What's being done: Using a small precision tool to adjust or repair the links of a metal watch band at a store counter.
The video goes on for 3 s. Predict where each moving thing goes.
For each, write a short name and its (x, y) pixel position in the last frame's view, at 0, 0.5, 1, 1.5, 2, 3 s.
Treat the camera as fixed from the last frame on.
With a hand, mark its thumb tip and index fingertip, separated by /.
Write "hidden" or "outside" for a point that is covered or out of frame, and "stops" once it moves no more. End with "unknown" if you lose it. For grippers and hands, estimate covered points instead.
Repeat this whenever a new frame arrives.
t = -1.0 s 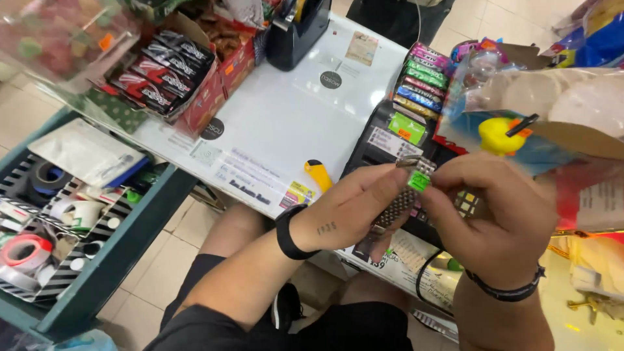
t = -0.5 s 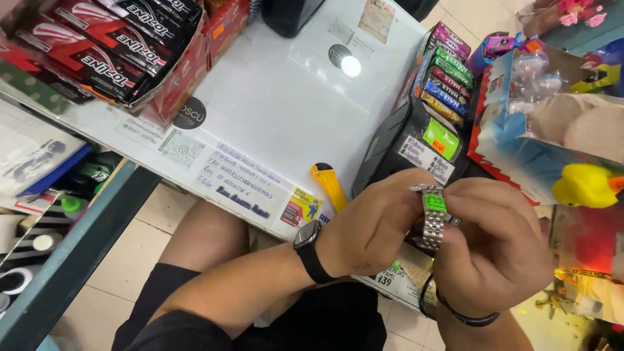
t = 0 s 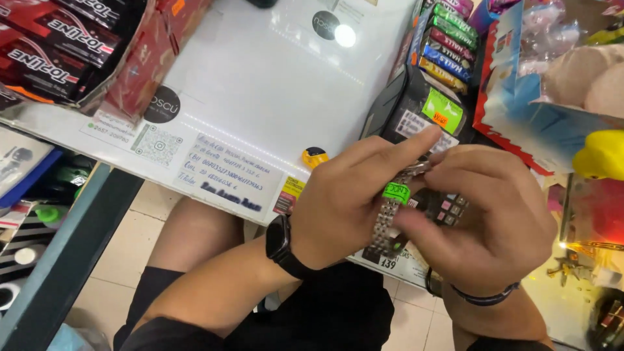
silver metal watch with green tag: (400, 191) (420, 197) (434, 216) (429, 225) stops
left hand: (388, 181)/(431, 131) (427, 192)/(454, 145) (436, 226)/(452, 171) (426, 235)/(446, 185) (427, 231)/(443, 182) (424, 228)/(439, 181)
right hand: (394, 201)/(431, 175) (425, 207)/(454, 224) (443, 227)/(468, 237) (448, 221)/(455, 243) (429, 227)/(462, 234) (450, 254)/(456, 239)

